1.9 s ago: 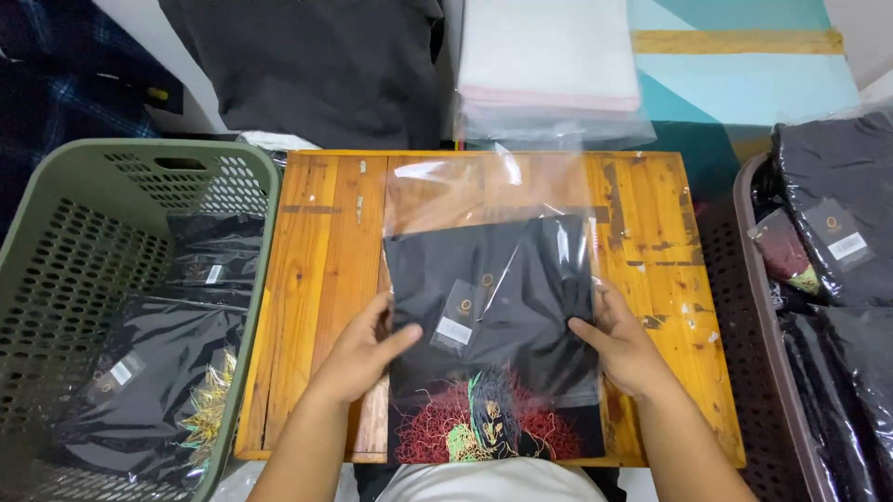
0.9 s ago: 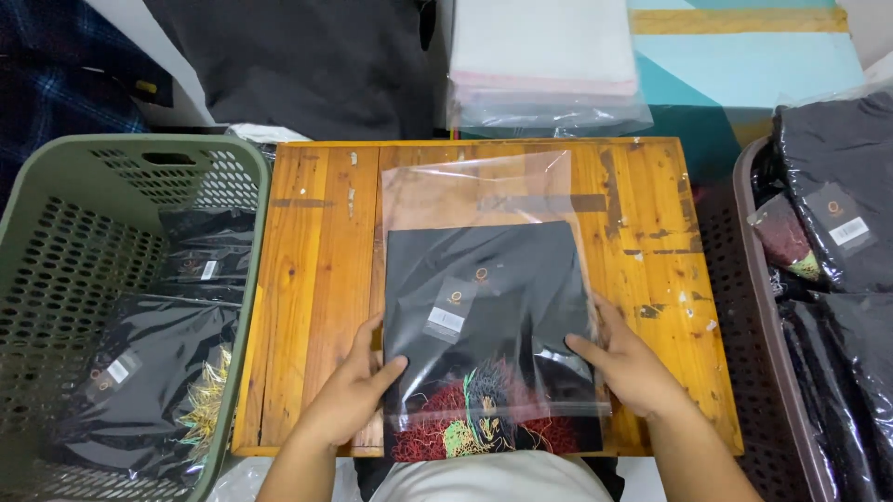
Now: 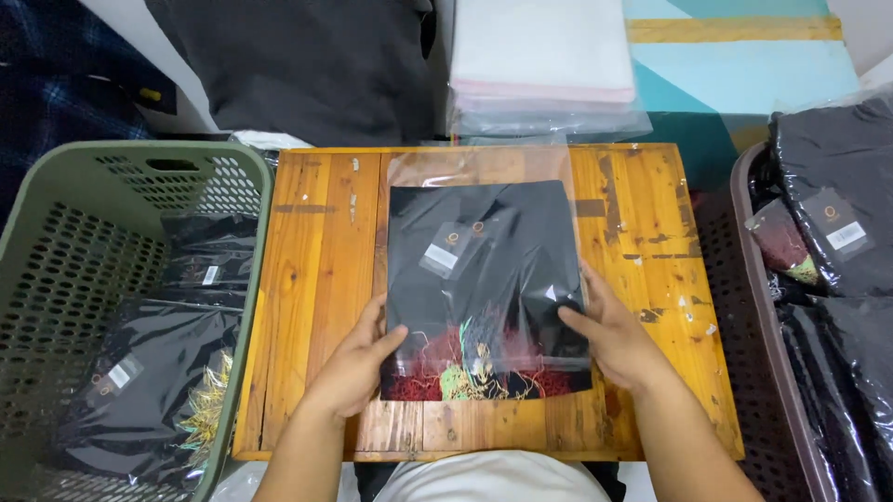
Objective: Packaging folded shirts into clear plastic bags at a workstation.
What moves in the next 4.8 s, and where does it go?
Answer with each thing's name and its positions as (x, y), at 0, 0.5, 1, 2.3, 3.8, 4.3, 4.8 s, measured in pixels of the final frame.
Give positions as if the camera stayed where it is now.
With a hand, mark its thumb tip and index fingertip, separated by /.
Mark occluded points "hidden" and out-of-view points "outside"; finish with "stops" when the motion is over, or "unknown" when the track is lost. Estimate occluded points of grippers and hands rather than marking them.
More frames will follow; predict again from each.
folded black printed shirt: (484, 290) (481, 256) (480, 273) (471, 248) (476, 240) (478, 241) (475, 255)
clear plastic bag: (483, 257) (481, 228) (479, 242) (470, 224) (475, 219) (477, 218) (474, 231)
left hand: (402, 326)/(394, 291) (405, 301)/(372, 261) (417, 342)/(409, 292) (408, 341)/(387, 332) (467, 312)/(470, 280) (398, 244)/(410, 244) (385, 254)/(429, 254)
right hand: (568, 308)/(586, 262) (555, 279)/(593, 234) (551, 348)/(570, 261) (531, 348)/(545, 346) (478, 346)/(469, 294) (505, 315)/(477, 273) (500, 365)/(451, 307)

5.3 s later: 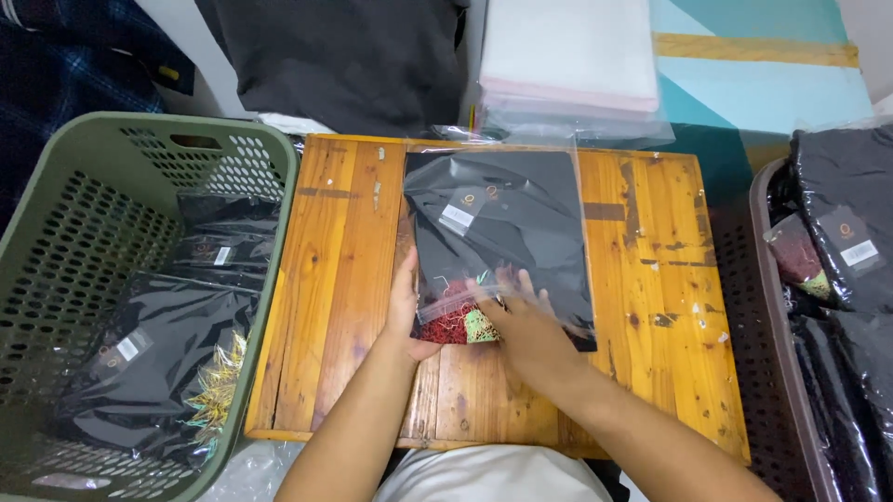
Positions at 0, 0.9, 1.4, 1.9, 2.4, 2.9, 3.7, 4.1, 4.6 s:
folded black printed shirt: (497, 247) (493, 224) (498, 224) (495, 226) (498, 245) (497, 257) (497, 256) (496, 249) (494, 239)
clear plastic bag: (497, 229) (493, 221) (498, 224) (495, 226) (498, 245) (497, 262) (497, 263) (496, 255) (493, 246)
left hand: (416, 245)/(459, 251) (439, 263)/(465, 262) (441, 267)/(474, 272) (451, 285)/(475, 279) (458, 313)/(467, 291) (474, 374)/(495, 316) (521, 377)/(557, 352) (522, 370)/(550, 360) (417, 345)/(391, 300)
right hand: (509, 338)/(475, 296) (491, 296)/(479, 241) (513, 302)/(495, 252) (491, 289)/(488, 244) (491, 349)/(482, 291) (484, 334)/(494, 275) (453, 310)/(469, 271) (453, 304)/(465, 260) (442, 327)/(468, 252)

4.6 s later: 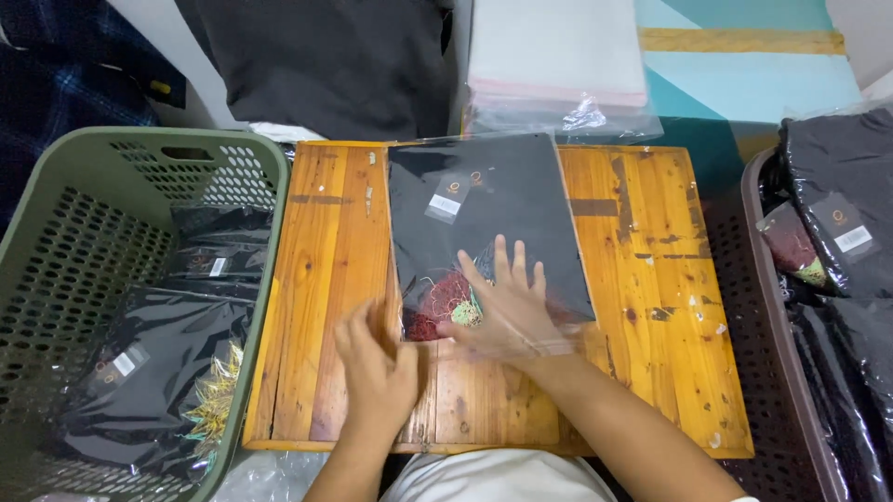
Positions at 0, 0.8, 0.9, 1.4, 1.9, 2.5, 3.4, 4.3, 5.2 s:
left hand: (412, 346)/(385, 302) (518, 416)/(496, 357) (518, 416)/(495, 357) (518, 414)/(495, 356) (518, 419)/(492, 360) (506, 449)/(496, 379) (469, 267)/(451, 219) (405, 313)/(393, 275) (398, 365)/(402, 343)
right hand: (436, 327)/(460, 252) (447, 297)/(456, 246) (445, 295)/(455, 245) (444, 293)/(456, 242) (447, 291)/(456, 246) (459, 312)/(477, 260) (509, 268)/(521, 223) (521, 269)/(528, 239) (408, 356)/(411, 360)

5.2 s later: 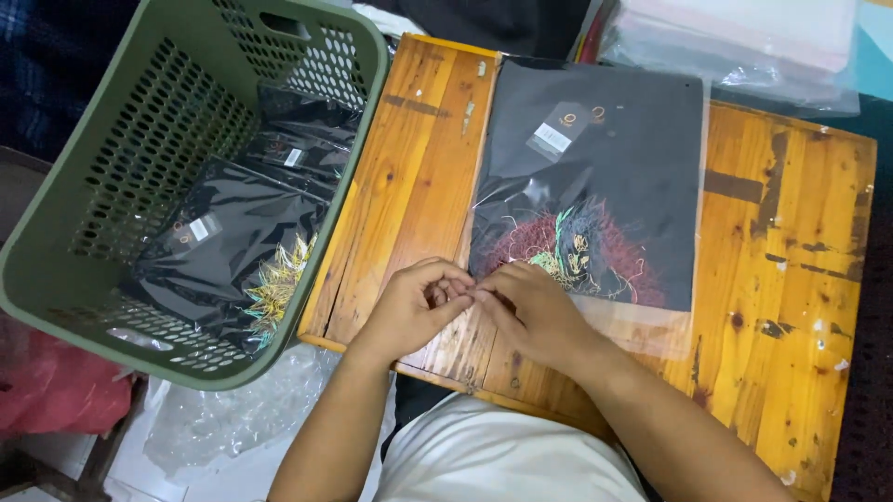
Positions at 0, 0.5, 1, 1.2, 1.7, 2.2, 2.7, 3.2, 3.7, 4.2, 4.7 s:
thin adhesive backing strip: hidden hidden hidden hidden hidden hidden hidden (524, 288) (518, 292) (690, 231) hidden
left hand: (463, 303)/(473, 282) (467, 278)/(474, 276) (470, 288)/(471, 257) (469, 287)/(470, 258) (472, 287)/(474, 258) (476, 292)/(483, 266) (476, 290)/(479, 265) (467, 282)/(466, 258) (458, 281)/(463, 255) (452, 280)/(452, 253) (441, 281)/(448, 258)
right hand: (478, 297)/(477, 302) (491, 288)/(478, 288) (493, 285)/(482, 281) (490, 288)/(480, 285) (483, 290)/(484, 291) (485, 289)/(492, 292) (498, 280)/(502, 285) (549, 261)/(548, 257) (508, 307)/(506, 306) (763, 187)/(765, 190) outside

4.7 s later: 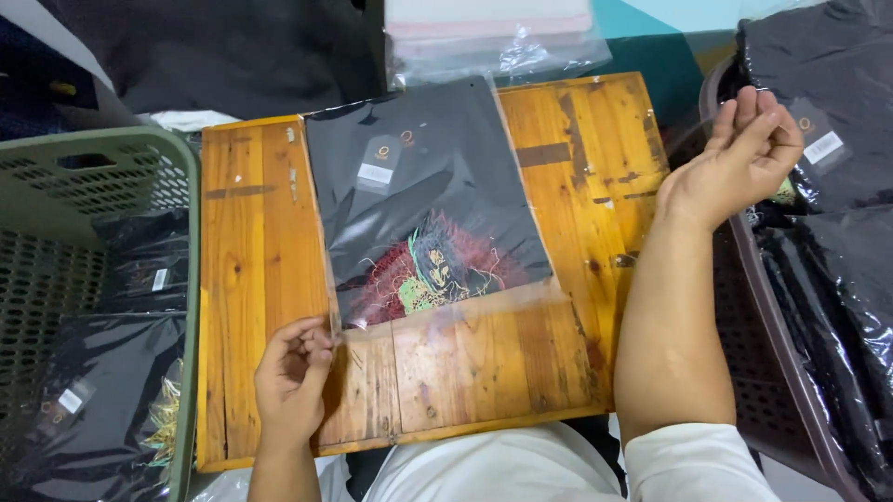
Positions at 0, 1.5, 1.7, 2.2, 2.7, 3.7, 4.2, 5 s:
folded black printed shirt: (426, 204) (426, 204) (426, 204) (424, 202) (426, 203) (416, 236) (467, 305) (448, 254)
clear plastic bag: (428, 213) (428, 223) (425, 222) (428, 216) (427, 213) (411, 219) (460, 283) (443, 241)
left hand: (326, 346)/(322, 322) (337, 292)/(333, 265) (337, 292)/(332, 266) (326, 289)/(340, 274) (335, 283)/(340, 271) (210, 227)/(194, 220) (295, 234)/(294, 240) (345, 237)/(314, 214)
right hand: (774, 117)/(768, 111) (568, 205)/(610, 177) (558, 200)/(577, 177) (567, 226)/(548, 201) (556, 239)/(527, 207) (529, 251)/(510, 254) (574, 222)/(557, 223) (538, 226)/(545, 185)

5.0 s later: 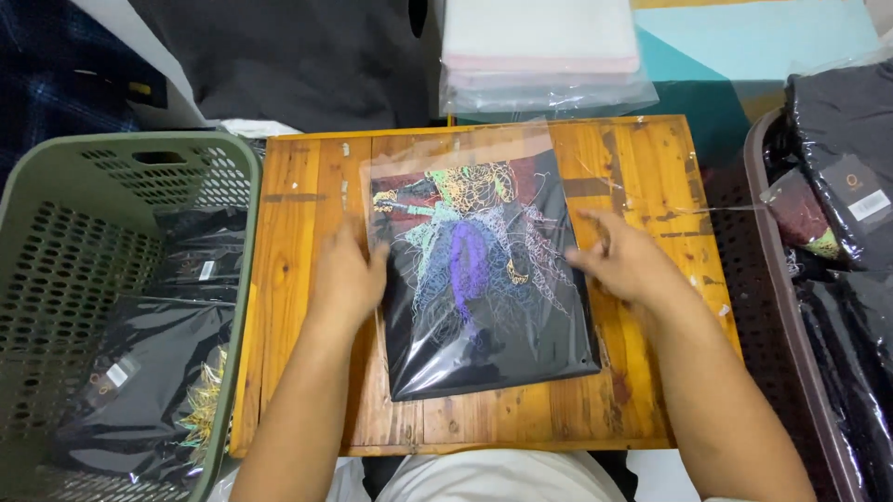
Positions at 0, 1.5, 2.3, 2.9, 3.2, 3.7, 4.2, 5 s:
folded black printed shirt: (481, 275) (492, 320) (496, 321) (491, 321) (489, 324) (490, 320) (494, 317) (496, 312)
clear plastic bag: (479, 262) (494, 304) stops
left hand: (387, 249)/(359, 224) (510, 212)/(497, 200) (502, 214)/(490, 207) (494, 230)/(488, 203) (430, 243)/(414, 212) (372, 212)/(367, 206) (378, 195)/(378, 192) (388, 198)/(390, 189)
right hand: (572, 256)/(582, 217) (573, 182)/(572, 182) (571, 184)/(567, 183) (570, 181)/(570, 181) (567, 182)/(573, 182) (575, 183)/(575, 179) (573, 196)/(579, 182) (583, 193)/(583, 183)

